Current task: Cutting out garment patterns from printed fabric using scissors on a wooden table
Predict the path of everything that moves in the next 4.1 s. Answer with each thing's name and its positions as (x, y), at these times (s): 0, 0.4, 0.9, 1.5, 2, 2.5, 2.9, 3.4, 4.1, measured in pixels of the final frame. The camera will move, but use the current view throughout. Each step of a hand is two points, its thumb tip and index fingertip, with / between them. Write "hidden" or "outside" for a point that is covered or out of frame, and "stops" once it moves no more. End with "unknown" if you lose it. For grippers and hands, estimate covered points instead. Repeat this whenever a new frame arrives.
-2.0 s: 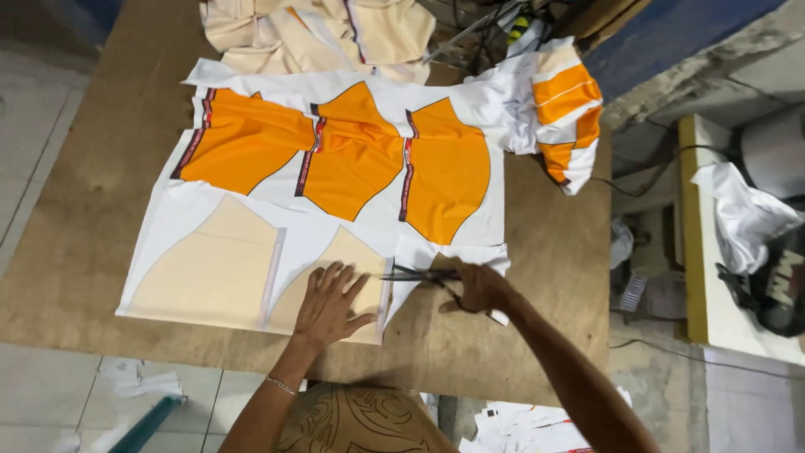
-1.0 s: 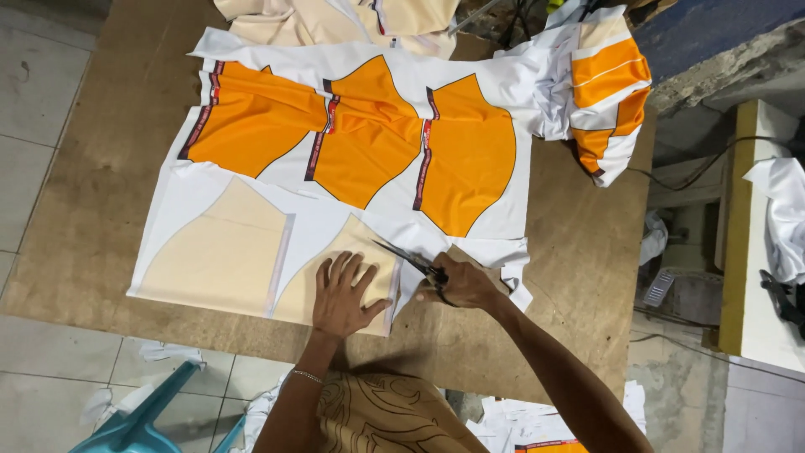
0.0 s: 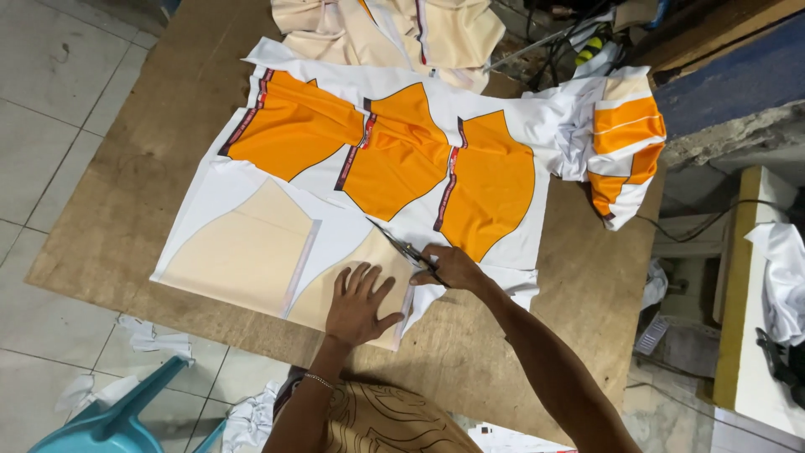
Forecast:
black-handled scissors: (413, 254) (447, 306) (306, 382) (267, 345) (264, 329) (258, 328) (261, 323) (270, 302) (311, 280)
left hand: (403, 317)/(393, 281) (364, 294)/(356, 268) (288, 277)/(291, 261) (283, 276)/(296, 256) (277, 268)/(293, 251) (274, 265)/(292, 250) (273, 264)/(292, 249) (272, 262)/(293, 241) (272, 261)/(293, 242)
right hand: (411, 281)/(423, 264) (456, 338)/(455, 320) (289, 408)/(301, 403) (233, 367)/(249, 368) (235, 336)/(237, 345) (231, 340)/(227, 349) (234, 331)/(237, 340) (240, 296)/(241, 307) (294, 282)/(287, 297)

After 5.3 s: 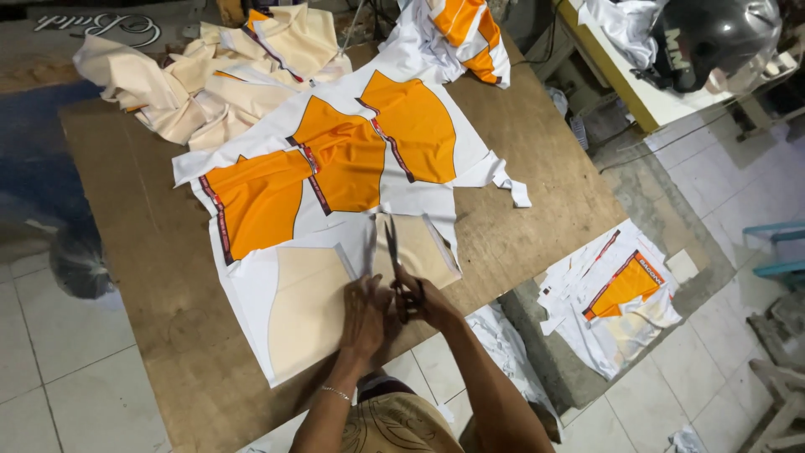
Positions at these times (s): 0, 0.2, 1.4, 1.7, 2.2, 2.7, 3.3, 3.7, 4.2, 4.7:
black-handled scissors: (396, 267) (445, 301) (452, 297) (415, 282) (371, 278) (379, 294) (367, 214) (361, 203) (374, 210) (431, 373)
cream fabric sleeve piece: (309, 308) (309, 308) (309, 308) (309, 308) (316, 302) (320, 315) (324, 317) (325, 316) (321, 314) (327, 302)
left hand: (387, 308)/(389, 294) (390, 278)/(387, 269) (338, 323)/(300, 312) (306, 346)/(295, 336) (275, 361)/(270, 360) (283, 384)/(277, 386) (251, 293)/(240, 280) (243, 283)/(242, 281) (256, 284)/(242, 277) (340, 308)/(323, 297)
right hand: (397, 264)/(392, 289) (448, 304)/(435, 320) (453, 314)/(454, 322) (413, 305)/(420, 300) (373, 307)/(383, 294) (381, 325)/(391, 309) (374, 238)/(380, 222) (367, 226)/(375, 216) (383, 236)/(387, 226) (430, 413)/(444, 389)

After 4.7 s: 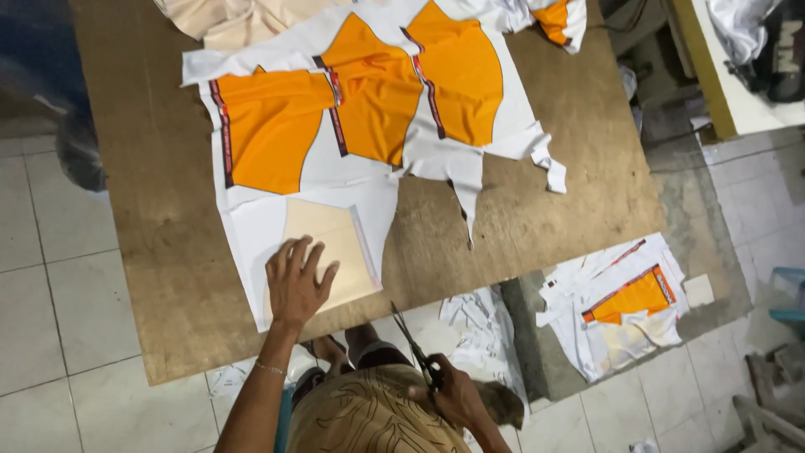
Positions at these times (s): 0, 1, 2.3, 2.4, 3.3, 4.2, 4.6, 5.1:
black-handled scissors: (416, 349) (394, 315) (375, 264) (376, 263) (406, 210) (392, 215) (374, 211) (357, 204)
left hand: (336, 263)/(321, 247) (347, 275)/(323, 248) (350, 280)/(322, 249) (350, 279)/(322, 249) (358, 263)/(326, 241) stops
right hand: (406, 389)/(426, 367) (380, 336)/(393, 336) (357, 273)/(376, 279) (354, 278)/(375, 277) (421, 243)/(434, 199) (405, 239)/(407, 218) (387, 234)/(392, 216) (366, 225)/(368, 210)

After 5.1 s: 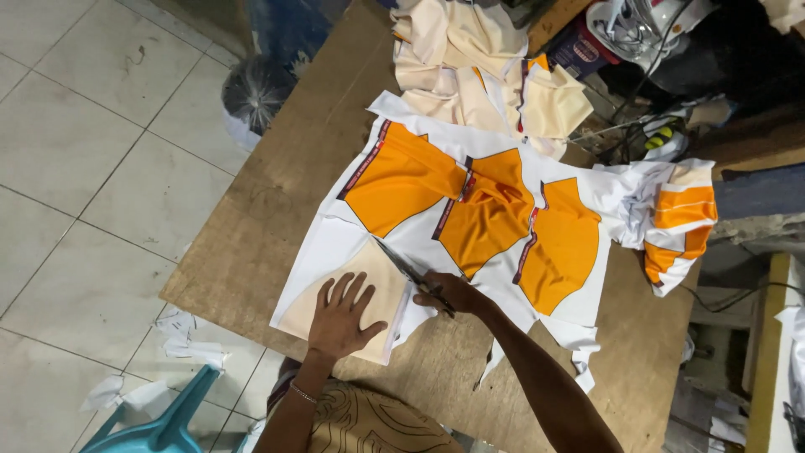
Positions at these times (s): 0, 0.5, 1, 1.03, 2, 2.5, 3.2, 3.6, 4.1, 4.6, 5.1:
black-handled scissors: (418, 279) (428, 278) (325, 414) (314, 414) (245, 375) (248, 349) (281, 311) (301, 297) (326, 291) (334, 284) (331, 295)
left hand: (386, 324)/(372, 288) (387, 321)/(374, 286) (279, 277)/(284, 262) (271, 281)/(276, 266) (266, 324)/(272, 297) (261, 317)/(263, 297) (255, 313)/(262, 296) (251, 309)/(259, 295) (251, 319)/(256, 297) (256, 322)/(258, 299) (238, 261)/(234, 248)
right hand: (413, 302)/(421, 290) (440, 277)/(438, 290) (327, 435)/(326, 431) (324, 431)/(315, 431) (208, 394)/(224, 395) (228, 350)/(223, 361) (278, 316)/(247, 323) (295, 304)/(266, 309) (313, 289)/(297, 310) (322, 279)/(313, 300) (317, 290)/(316, 307)

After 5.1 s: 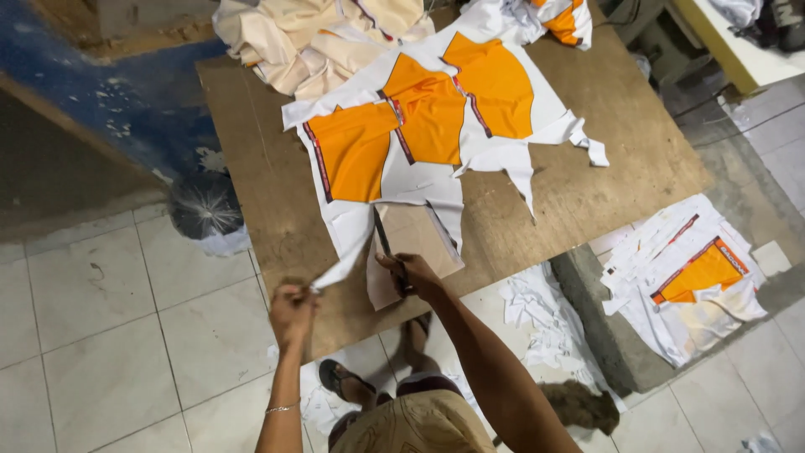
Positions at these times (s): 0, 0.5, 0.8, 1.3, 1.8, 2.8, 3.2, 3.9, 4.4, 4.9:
black-handled scissors: (387, 252) (552, 310) (618, 298) (593, 213) (577, 174) (651, 149) (631, 162) (545, 207) (616, 150) (638, 130)
white fabric sheet with orange printed panels: (425, 128) (427, 125) (427, 125) (427, 125) (433, 123) (452, 121) (452, 121) (433, 126) (428, 162) (417, 161)
cream fabric sleeve piece: (413, 249) (423, 243) (457, 261) hidden hidden hidden hidden hidden hidden hidden
white fabric scrap strip: hidden hidden hidden hidden (526, 242) (601, 210) (586, 221) hidden hidden hidden
left hand: (312, 294)/(302, 290) (441, 277)/(433, 255) (445, 253)/(446, 249) (455, 208)/(441, 189) (429, 230)/(412, 214) (596, 247)/(587, 226) (603, 256)/(597, 236) (371, 251)/(342, 237) (381, 285)/(350, 286) (351, 285)/(328, 283)
right hand: (376, 255)/(387, 270) (524, 359)/(524, 325) (583, 311)/(568, 309) (562, 243)/(560, 255) (569, 214)/(568, 199) (636, 179)/(625, 171) (614, 193)/(608, 184) (516, 221)/(507, 228) (599, 170)/(607, 159) (588, 154)/(598, 153)

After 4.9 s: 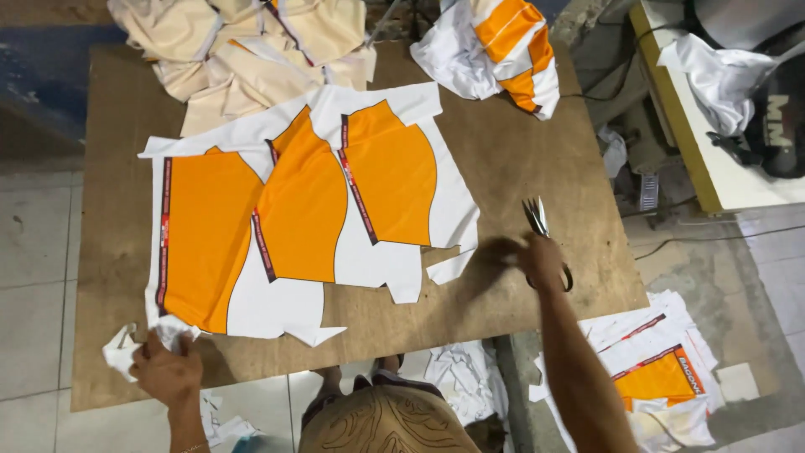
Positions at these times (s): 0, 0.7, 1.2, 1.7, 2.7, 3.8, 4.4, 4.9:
white fabric sheet with orange printed panels: (302, 214) (346, 261) (329, 260) (328, 253) (337, 268) (332, 175) (336, 198) (334, 200)
left hand: (191, 335)/(161, 329) (171, 432)/(166, 381) (193, 306)/(182, 316) (160, 264)/(150, 259) (117, 282)/(111, 273) (173, 230)/(161, 229) (165, 266)/(158, 268) (183, 258)/(164, 265)
right hand: (509, 245)/(522, 245) (529, 329)/(524, 318) (499, 250)/(501, 250) (491, 196)/(491, 191) (538, 257)/(537, 255) (499, 185)/(500, 192) (502, 226)/(506, 215) (490, 211)/(503, 218)

